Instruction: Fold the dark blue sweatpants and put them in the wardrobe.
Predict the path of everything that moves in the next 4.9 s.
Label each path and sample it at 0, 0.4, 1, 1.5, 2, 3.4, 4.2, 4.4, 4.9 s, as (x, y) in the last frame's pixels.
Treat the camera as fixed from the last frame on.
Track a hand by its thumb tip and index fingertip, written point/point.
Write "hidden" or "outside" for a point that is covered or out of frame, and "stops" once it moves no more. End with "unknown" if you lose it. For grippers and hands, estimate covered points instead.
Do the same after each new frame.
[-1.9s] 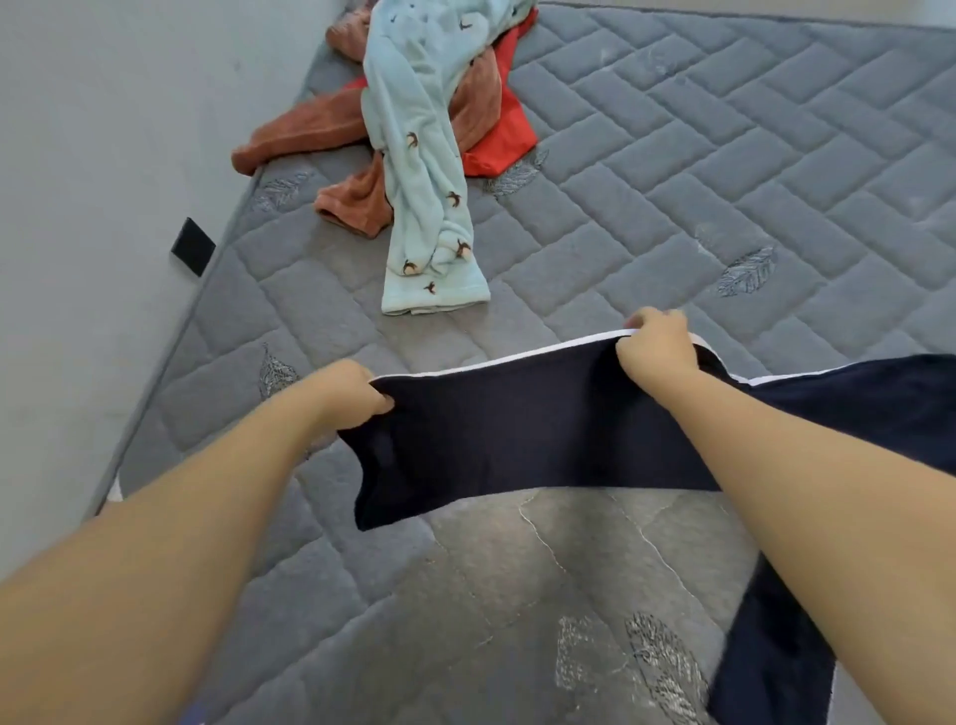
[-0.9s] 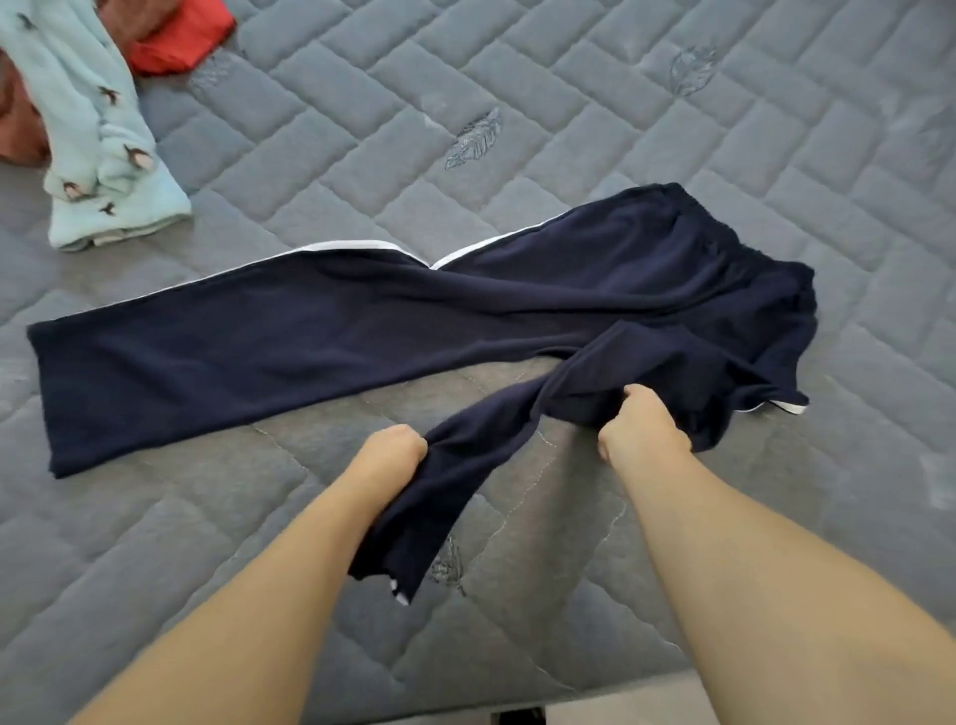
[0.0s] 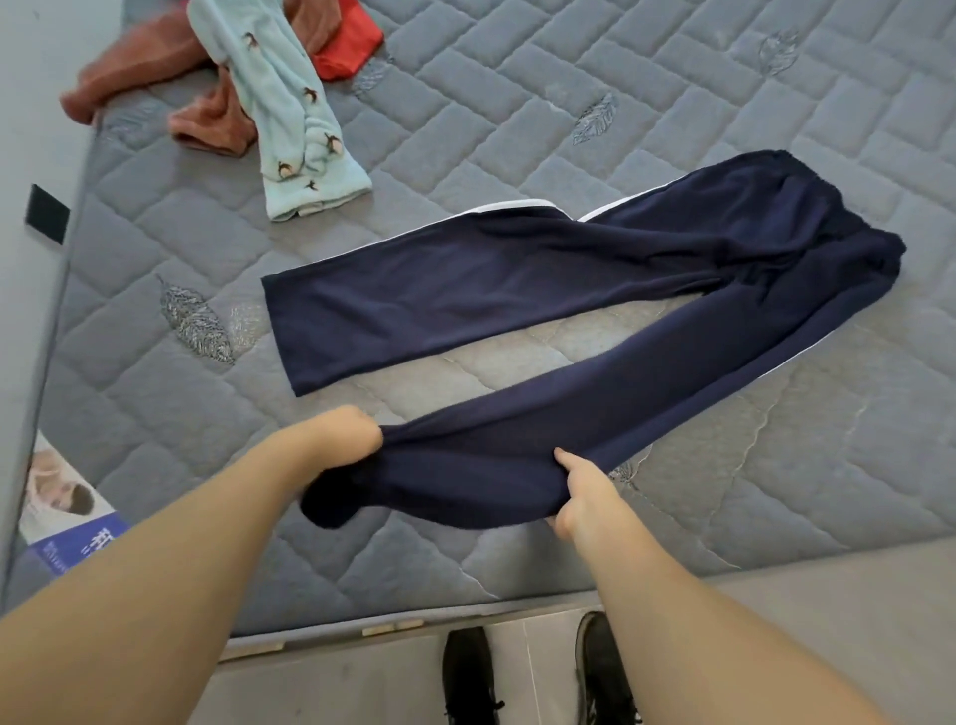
dark blue sweatpants with white stripes: (612, 269) (612, 273) (623, 278) (673, 296) (682, 240) (650, 275) (609, 267) (579, 266) (497, 280)
left hand: (362, 441)/(364, 455) (417, 430)/(404, 411) (700, 261)/(688, 278) (823, 358)/(792, 320) (757, 306)/(735, 313) (636, 218)/(604, 233) (433, 351)/(420, 328) (374, 352)/(378, 346) (265, 279)/(261, 285)
right hand: (541, 448)/(541, 455) (591, 445)/(591, 461) (834, 265)/(822, 285) (873, 296)/(853, 309) (895, 233)/(895, 243) (745, 165)/(729, 170) (520, 295)/(502, 289) (477, 300)/(467, 298) (462, 227)/(463, 225)

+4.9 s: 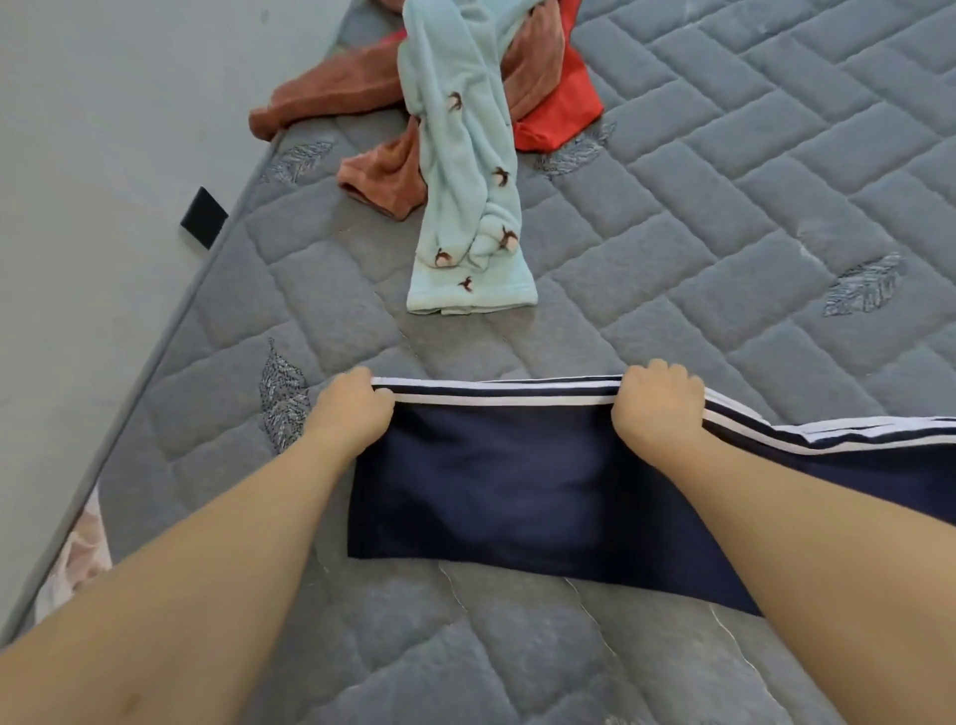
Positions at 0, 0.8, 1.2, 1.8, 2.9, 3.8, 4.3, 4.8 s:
dark blue sweatpants with white stripes: (672, 501) (692, 501) outside hidden hidden hidden hidden hidden
left hand: (378, 392)/(371, 394) (398, 376)/(414, 369) (473, 259)/(531, 226) unknown
right hand: (638, 397)/(638, 388) (461, 498)/(454, 482) (722, 532)/(676, 453) unknown

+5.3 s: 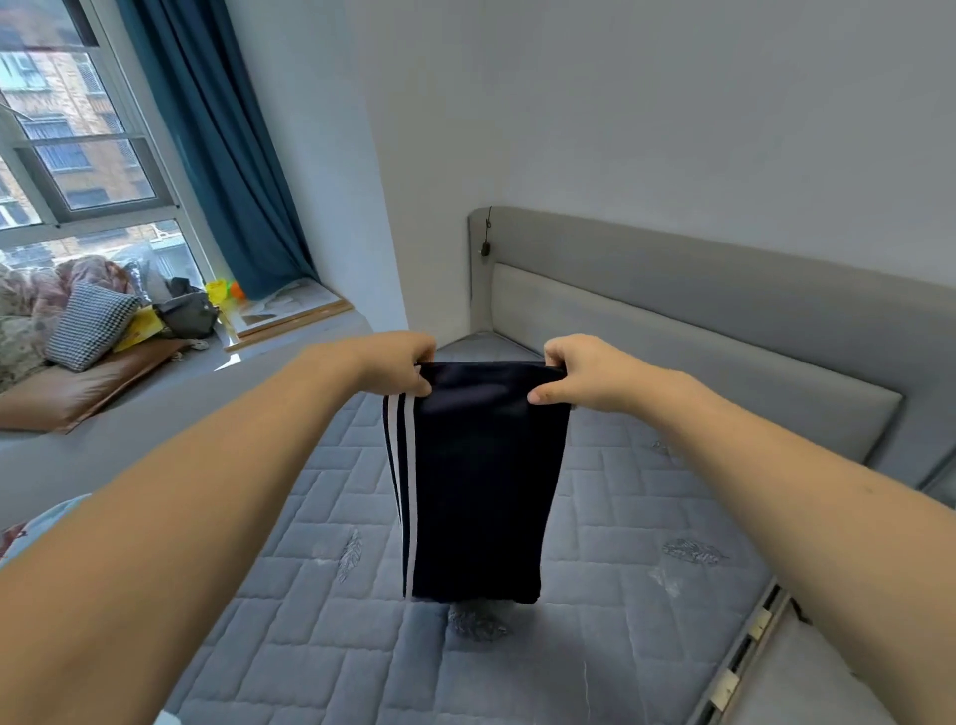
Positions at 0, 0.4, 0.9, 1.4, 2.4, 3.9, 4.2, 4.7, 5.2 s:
dark blue sweatpants with white stripes: (478, 486) (543, 405) (587, 297) (458, 532) outside (512, 626) (513, 616) (500, 627) (491, 622)
left hand: (424, 384)/(422, 373) (484, 264)/(498, 268) (500, 118)/(514, 122) (293, 407)/(325, 409) outside (520, 557)/(519, 558) (504, 542)/(507, 547) (467, 585)/(451, 589) (413, 652)/(400, 669)
right hand: (528, 398)/(562, 375) (594, 287)/(598, 283) (631, 133)/(639, 142) (403, 485)/(403, 485) outside (562, 563)/(567, 565) (565, 563)/(573, 568) (562, 571)/(584, 579) (501, 711)/(514, 711)

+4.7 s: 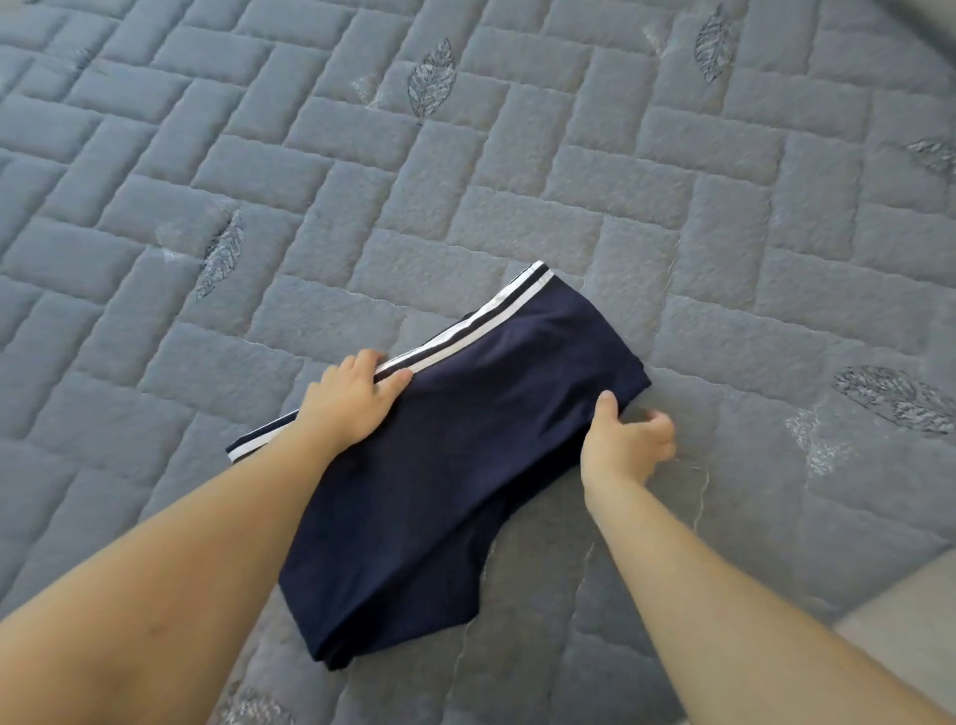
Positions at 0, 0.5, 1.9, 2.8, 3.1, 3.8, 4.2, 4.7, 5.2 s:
dark blue sweatpants with white stripes: (448, 456) (433, 445) (425, 476) (390, 552) (393, 554) (470, 534) (551, 638) hidden hidden
left hand: (404, 370)/(382, 361) (283, 458)/(263, 473) (265, 567)/(304, 504) (230, 578)/(234, 586) (322, 450)/(319, 454) (446, 387)/(433, 403) (487, 415)/(459, 388) unknown
right hand: (604, 393)/(643, 410) (415, 585)/(442, 581) (344, 641)/(341, 647) outside/(352, 711) (482, 561)/(480, 552) (473, 488)/(472, 457) (544, 633)/(544, 541) unknown

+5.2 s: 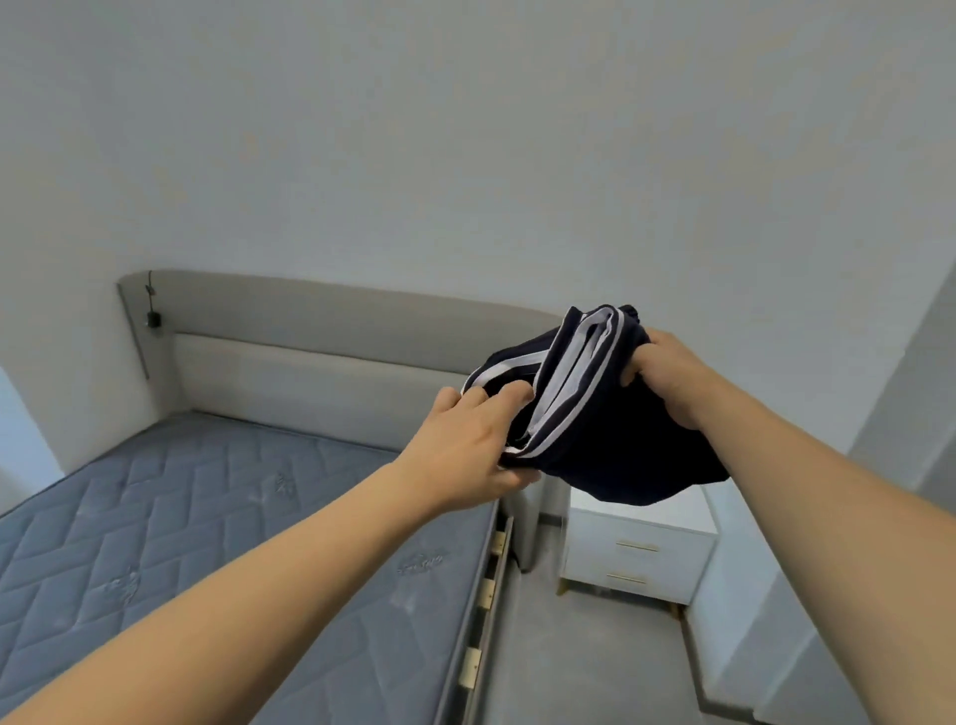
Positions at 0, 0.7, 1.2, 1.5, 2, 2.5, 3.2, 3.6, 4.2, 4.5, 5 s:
dark blue sweatpants with white stripes: (605, 411) (801, 360) (771, 339) (823, 334) outside outside outside hidden hidden hidden hidden
left hand: (540, 467)/(524, 402) (665, 406)/(679, 396) (681, 317)/(672, 319) (768, 320)/(754, 256) outside outside outside unknown
right hand: (627, 384)/(614, 365) (802, 344)/(795, 329) (808, 323)/(810, 309) (849, 314)/(850, 302) outside outside unknown

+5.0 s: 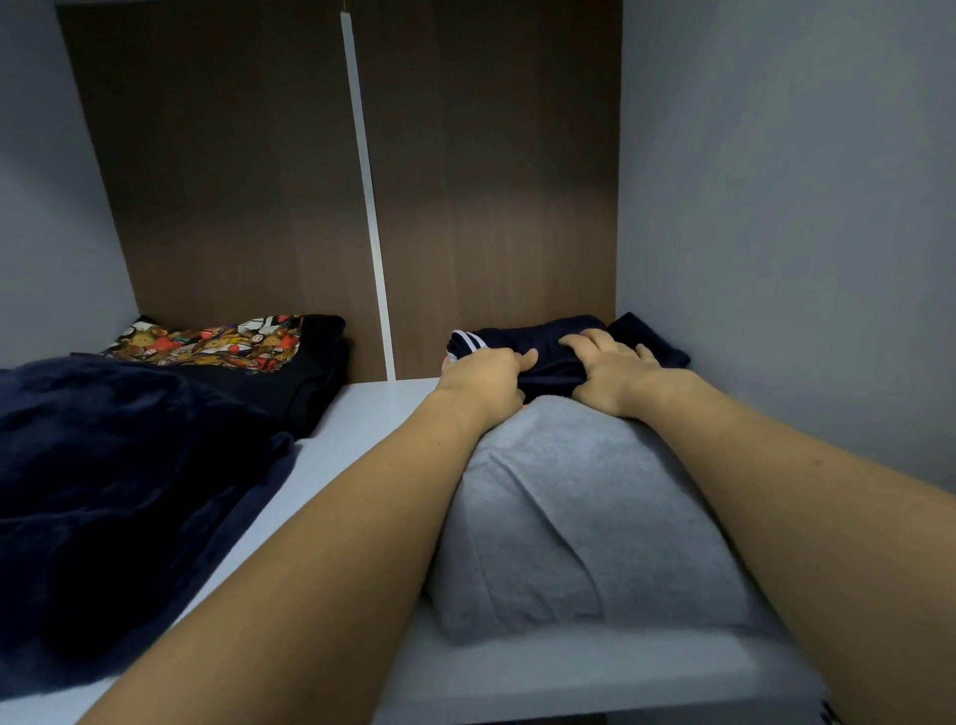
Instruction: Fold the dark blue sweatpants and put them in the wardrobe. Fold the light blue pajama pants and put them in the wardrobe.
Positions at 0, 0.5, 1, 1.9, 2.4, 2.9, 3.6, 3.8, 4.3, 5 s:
dark blue sweatpants with white stripes: (556, 351) (585, 362) (585, 362) hidden hidden hidden hidden hidden hidden hidden
left hand: (518, 389)/(538, 347) (162, 296)/(168, 247) unknown
right hand: (567, 392)/(561, 336) (292, 342)/(318, 238) unknown

